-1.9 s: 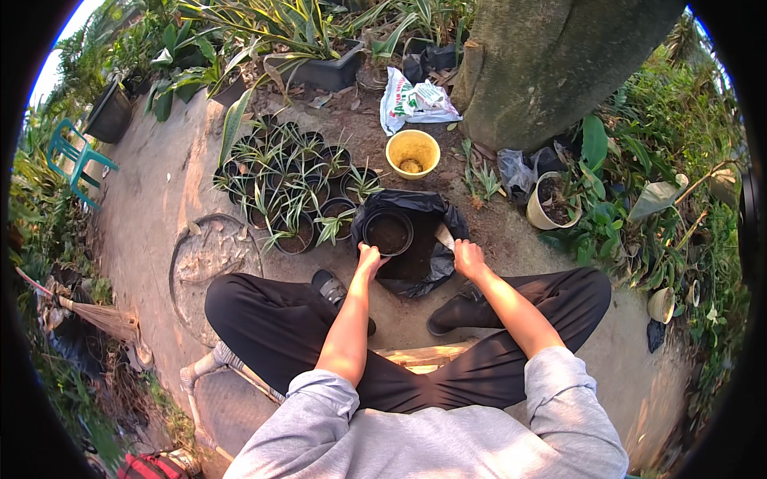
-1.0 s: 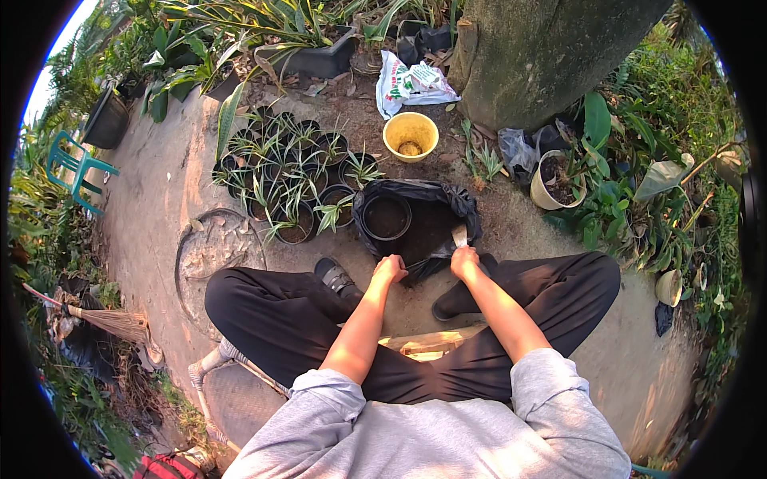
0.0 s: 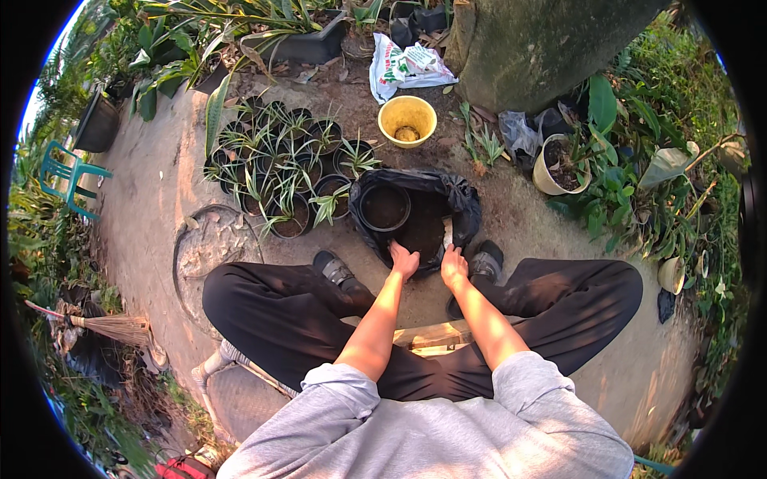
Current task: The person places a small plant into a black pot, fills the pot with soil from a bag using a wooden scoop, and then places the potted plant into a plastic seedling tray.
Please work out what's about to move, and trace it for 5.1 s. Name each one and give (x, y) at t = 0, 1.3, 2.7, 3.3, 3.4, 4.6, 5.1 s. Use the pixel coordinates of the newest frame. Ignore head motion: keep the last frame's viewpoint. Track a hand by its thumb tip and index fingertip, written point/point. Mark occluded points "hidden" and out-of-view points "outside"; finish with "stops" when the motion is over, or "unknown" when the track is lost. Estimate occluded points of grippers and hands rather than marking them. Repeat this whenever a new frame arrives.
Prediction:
flat scoop with pale wooden handle: (448, 235) (424, 227) (441, 217) (444, 211) (444, 211) (470, 219) (455, 213)
left hand: (417, 252)/(391, 237) (412, 217)/(405, 205) (429, 258)/(425, 253) (435, 239)/(433, 242) (434, 236)/(433, 240) (407, 244)/(397, 227) (409, 243)/(383, 228)
right hand: (450, 257)/(452, 251) (426, 244)/(436, 234) (449, 242)/(458, 230) (456, 236)/(462, 226) (456, 235)/(462, 224) (474, 237)/(480, 228) (456, 234)/(463, 224)

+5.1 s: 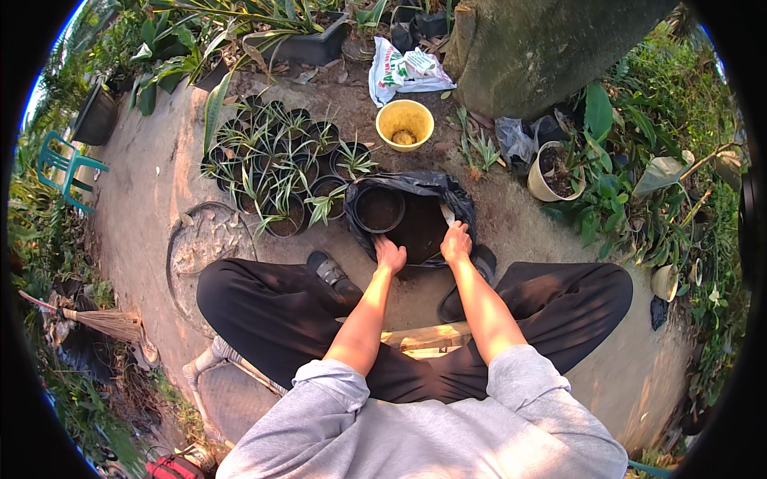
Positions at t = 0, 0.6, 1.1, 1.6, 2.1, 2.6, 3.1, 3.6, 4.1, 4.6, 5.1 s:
round black plastic pot: (380, 208) (380, 208) (380, 208) (380, 208) (380, 206) (378, 208) (382, 207) (395, 217) stops
flat scoop with pale wooden handle: (449, 217) (432, 225) (427, 253) (439, 235) (429, 222) (395, 204) (407, 211) (411, 216) (410, 220) (412, 218) (395, 221)
left hand: (403, 246)/(377, 230) (414, 248)/(390, 229) (423, 242)/(398, 223) (418, 231)/(409, 220) (386, 218)/(385, 219) (371, 223)/(365, 224) (370, 223)/(366, 224) (381, 237)/(380, 225) stops
right hand: (450, 237)/(457, 228) (436, 249)/(441, 237) (427, 263)/(430, 250) (445, 250)/(449, 237) (441, 241)/(443, 228) (411, 224)/(416, 210) (423, 222)/(431, 213) (421, 217)/(431, 214) (424, 219)/(434, 218) (422, 212)/(429, 206) (396, 220)/(402, 212)

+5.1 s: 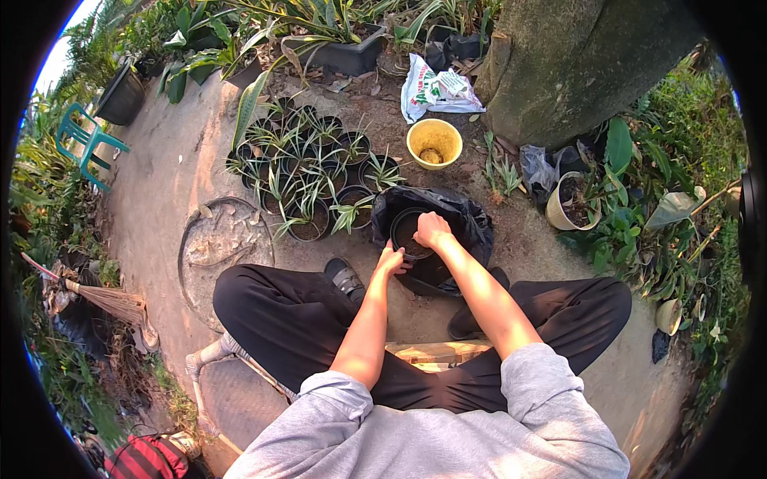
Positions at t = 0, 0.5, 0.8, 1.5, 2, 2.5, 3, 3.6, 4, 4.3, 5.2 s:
left hand: (404, 248)/(398, 238) (409, 252)/(394, 231) (410, 252)/(393, 230) (424, 265)/(385, 226) stops
right hand: (418, 236)/(424, 229) (418, 211)/(415, 207) (418, 210)/(415, 206) (430, 250)/(431, 248) (421, 249)/(422, 246) (421, 229)/(420, 226) (415, 226)/(416, 221) (426, 228)/(425, 227) (408, 229)/(410, 228) (415, 226)/(414, 222) (413, 222)/(412, 219)

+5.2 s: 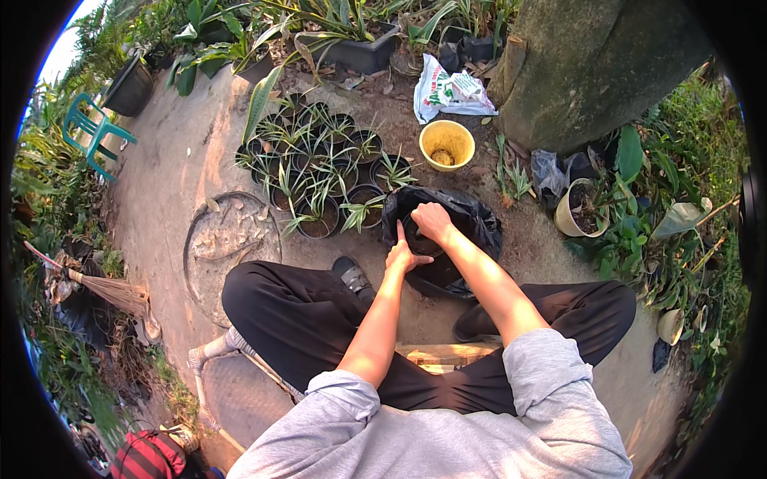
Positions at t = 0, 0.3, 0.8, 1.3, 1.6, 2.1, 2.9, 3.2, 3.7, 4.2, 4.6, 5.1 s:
flat scoop with pale wooden handle: (418, 231) (422, 238) (424, 234) (433, 232) (438, 227) (476, 243) (461, 255) (461, 262) stops
small plant with striped leaves: (514, 184) (514, 184) (514, 184) (514, 184) (514, 184) (514, 184) (514, 184) (514, 184) (514, 184) (514, 184) (513, 188) (505, 171)
left hand: (430, 263)/(394, 221) (430, 262)/(394, 220) (430, 262)/(393, 220) (430, 262)/(394, 220) (430, 262)/(394, 220) (427, 260)/(392, 220) (408, 235)/(398, 238) (415, 229)/(407, 232) (468, 212)/(466, 207) (490, 188)/(486, 190) (495, 192)/(493, 194) (481, 174)/(482, 180)
right hand: (422, 222)/(422, 220) (430, 232)/(428, 229) (429, 228)/(429, 225) (443, 225)/(441, 222) (456, 222)/(455, 215) (487, 235)/(486, 234) (456, 278)/(474, 260) (463, 258)/(465, 256) (504, 218)/(506, 215) (506, 213)/(513, 202) (504, 211)/(510, 205) (504, 176)/(496, 175)

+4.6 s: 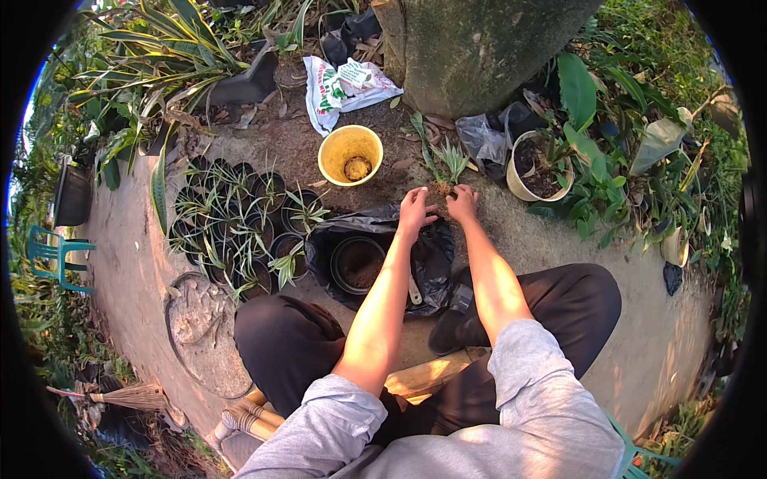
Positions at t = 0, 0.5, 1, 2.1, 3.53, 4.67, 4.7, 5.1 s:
small plant with striped leaves: (448, 170) (419, 169) (325, 232) (356, 246) (356, 255) stops
left hand: (424, 188)/(426, 188) (395, 179)/(404, 181) (351, 240)/(340, 220) (362, 262)/(357, 236) (366, 277)/(357, 267) (365, 268)/(358, 258) (365, 267)/(359, 258) (369, 263)/(360, 256)
right hand: (449, 197)/(454, 187) (423, 173)/(415, 172) (360, 252)/(358, 252) (349, 257)/(352, 250) (364, 252)/(367, 246) stops

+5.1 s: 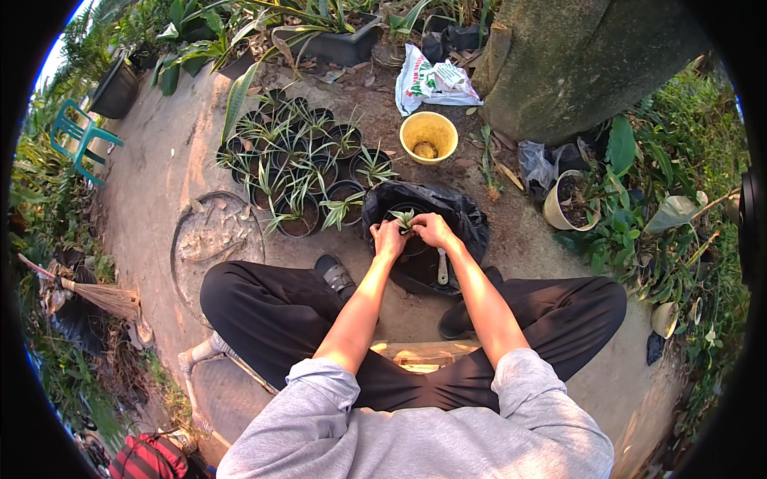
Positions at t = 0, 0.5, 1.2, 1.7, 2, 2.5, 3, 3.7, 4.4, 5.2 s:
left hand: (411, 234)/(404, 226) (408, 231)/(405, 225) (407, 231)/(402, 224) (408, 233)/(403, 223) (404, 242)/(403, 225) (397, 230)/(403, 228) (395, 237)/(397, 234) (398, 233)/(401, 232) (402, 238)/(406, 222) (407, 233)/(402, 222)
right hand: (415, 227)/(413, 222) (422, 231)/(413, 224) (423, 228)/(416, 224) (423, 235)/(418, 234) (416, 243)/(420, 225) (415, 241)/(421, 232) (415, 239)/(420, 235) (416, 235)/(416, 240) (413, 236)/(414, 228) (410, 231)/(418, 212)

